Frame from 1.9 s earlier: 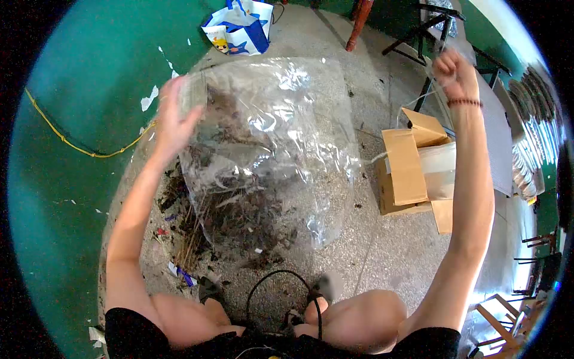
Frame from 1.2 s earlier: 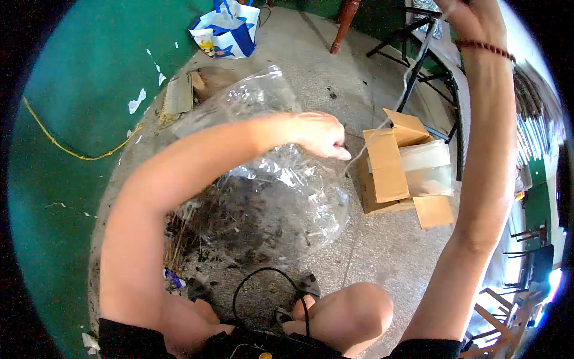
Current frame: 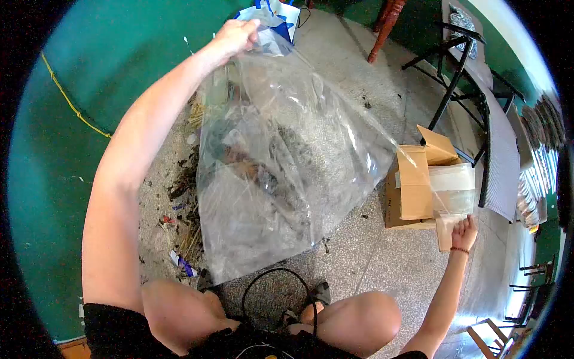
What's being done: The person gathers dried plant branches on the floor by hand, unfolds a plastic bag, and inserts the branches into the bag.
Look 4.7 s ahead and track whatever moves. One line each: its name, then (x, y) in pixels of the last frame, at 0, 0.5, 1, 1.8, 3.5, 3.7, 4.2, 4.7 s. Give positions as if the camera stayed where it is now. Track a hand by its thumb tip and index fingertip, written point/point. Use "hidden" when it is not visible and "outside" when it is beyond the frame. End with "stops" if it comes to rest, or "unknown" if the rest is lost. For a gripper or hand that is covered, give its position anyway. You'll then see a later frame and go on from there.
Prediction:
large clear plastic bag: (278, 157) (231, 107) (191, 117) (237, 146) (327, 130) (328, 114) (270, 69) (284, 79)
thin clear plastic strip: (430, 187) (370, 222) hidden hidden (371, 110) (377, 105) (384, 133) (372, 166)
left hand: (261, 20)/(252, 39) (156, 15)/(155, 32) (122, 35)/(120, 47) outside (360, 115)/(347, 106) (353, 89)/(343, 85) (262, 6)/(268, 14) unknown
right hand: (470, 215)/(469, 220) (427, 301)/(429, 301) (431, 314)/(430, 318) (318, 187)/(315, 172) (384, 110)/(375, 116) (389, 112)/(383, 118) (396, 148)/(387, 152) unknown

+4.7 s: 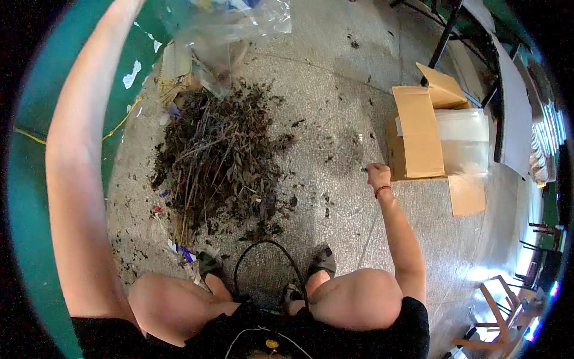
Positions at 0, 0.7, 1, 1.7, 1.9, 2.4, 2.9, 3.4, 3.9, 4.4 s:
large clear plastic bag: (240, 29) (265, 36) stops
thin clear plastic strip: (365, 113) (353, 157) (348, 147) (303, 128) (306, 124) (328, 140) (298, 138) (309, 140) (320, 140) (350, 186)

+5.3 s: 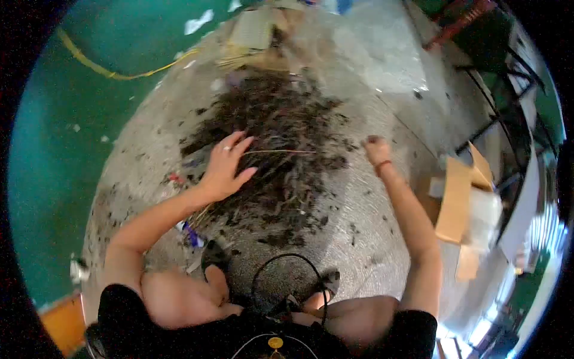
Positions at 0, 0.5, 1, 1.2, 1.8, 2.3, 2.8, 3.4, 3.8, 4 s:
left hand: (251, 169)/(250, 138) (263, 171)/(267, 140) (264, 174)/(267, 143) (264, 175)/(266, 143) (262, 175)/(264, 145) (261, 170)/(256, 136) (242, 137)/(224, 95) (241, 131)/(234, 125) (238, 125)/(230, 138) (238, 123)/(233, 126)
right hand: (362, 140)/(368, 137) (446, 157)/(451, 150) (487, 223)/(492, 223) (492, 219)/(494, 218) (489, 202)/(490, 202) (346, 187)/(355, 182) (294, 192)/(305, 197) (282, 143)/(273, 152) (273, 135)/(270, 141) (280, 135)/(285, 147)

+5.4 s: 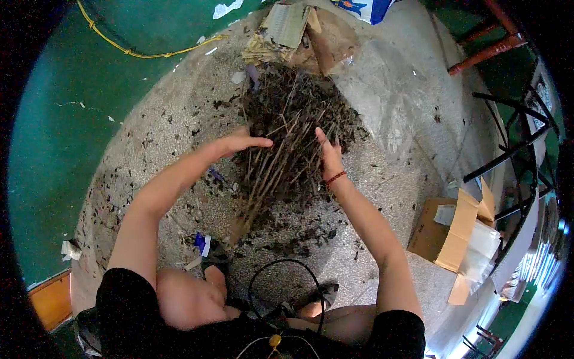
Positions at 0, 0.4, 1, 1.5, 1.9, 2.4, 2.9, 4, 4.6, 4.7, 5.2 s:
large clear plastic bag: (390, 94) (390, 94) (390, 94) (390, 94) (443, 99) (542, 206) (480, 125) (533, 202) hidden hidden (502, 181)
bundle of dried leafy branches: (287, 139) (291, 153) (304, 153) (305, 153) (304, 159) stops
left hand: (271, 144)/(258, 123) (285, 167)/(263, 151) (294, 166)/(269, 157) (284, 176)/(262, 159) (253, 165)/(240, 144) (414, 102)/(426, 34) (473, 13)/(472, 17) (366, 25)/(376, 30) outside (418, 53)/(406, 26) (436, 136)/(430, 149)
right hand: (317, 129)/(335, 138) (323, 126)/(333, 122) (367, 141)/(363, 149) (402, 134)/(397, 137) (424, 124)/(420, 120) (536, 178)/(535, 148) (504, 184)/(518, 182) (484, 171)/(482, 165) (514, 191)/(517, 182) (512, 189)/(514, 182) (396, 218)/(402, 206)

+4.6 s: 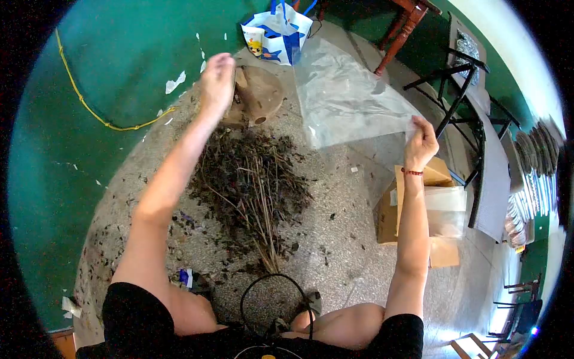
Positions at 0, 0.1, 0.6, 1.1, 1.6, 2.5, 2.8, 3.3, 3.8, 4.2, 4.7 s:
large clear plastic bag: (345, 99) (338, 102) (296, 107) (316, 116) (312, 120) (302, 141) (309, 148) (327, 147) (323, 151) (370, 127) (373, 115)
left hand: (232, 61)/(229, 56) (264, 79)/(258, 66) (305, 121)/(311, 133) (275, 125)/(292, 121) (267, 115)/(279, 113) (261, 111)/(266, 120) (261, 115)/(266, 124) (301, 173)/(298, 112) (269, 110)/(275, 115) (301, 172)/(296, 112) (311, 99)/(317, 92)
right hand: (420, 128)/(416, 119) (410, 126)/(404, 119) (293, 185)/(283, 170) (357, 132)/(353, 137) (356, 139)/(349, 136) (345, 142)/(335, 147) (353, 144)/(344, 147) (355, 146)/(345, 154) (374, 134)/(368, 142) (429, 116)/(415, 112) (438, 109)/(417, 89)

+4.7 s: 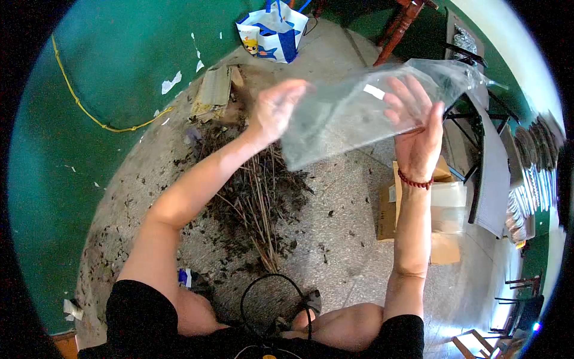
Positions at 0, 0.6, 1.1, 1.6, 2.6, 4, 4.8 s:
large clear plastic bag: (368, 109) (321, 81) (355, 106) (341, 123) (307, 152) (322, 145) (320, 210)
left hand: (304, 94)/(310, 87) (220, 53)/(237, 53) (262, 79)/(264, 83) (254, 77)/(250, 62) (299, 99)/(303, 96) (273, 134)/(277, 132) (298, 184)/(303, 180)
right hand: (434, 102)/(412, 81) (411, 104)/(407, 101) (422, 115)/(418, 114) (415, 139)/(410, 143) (381, 143)/(397, 117) (370, 152)/(367, 148) (367, 138)/(346, 137)

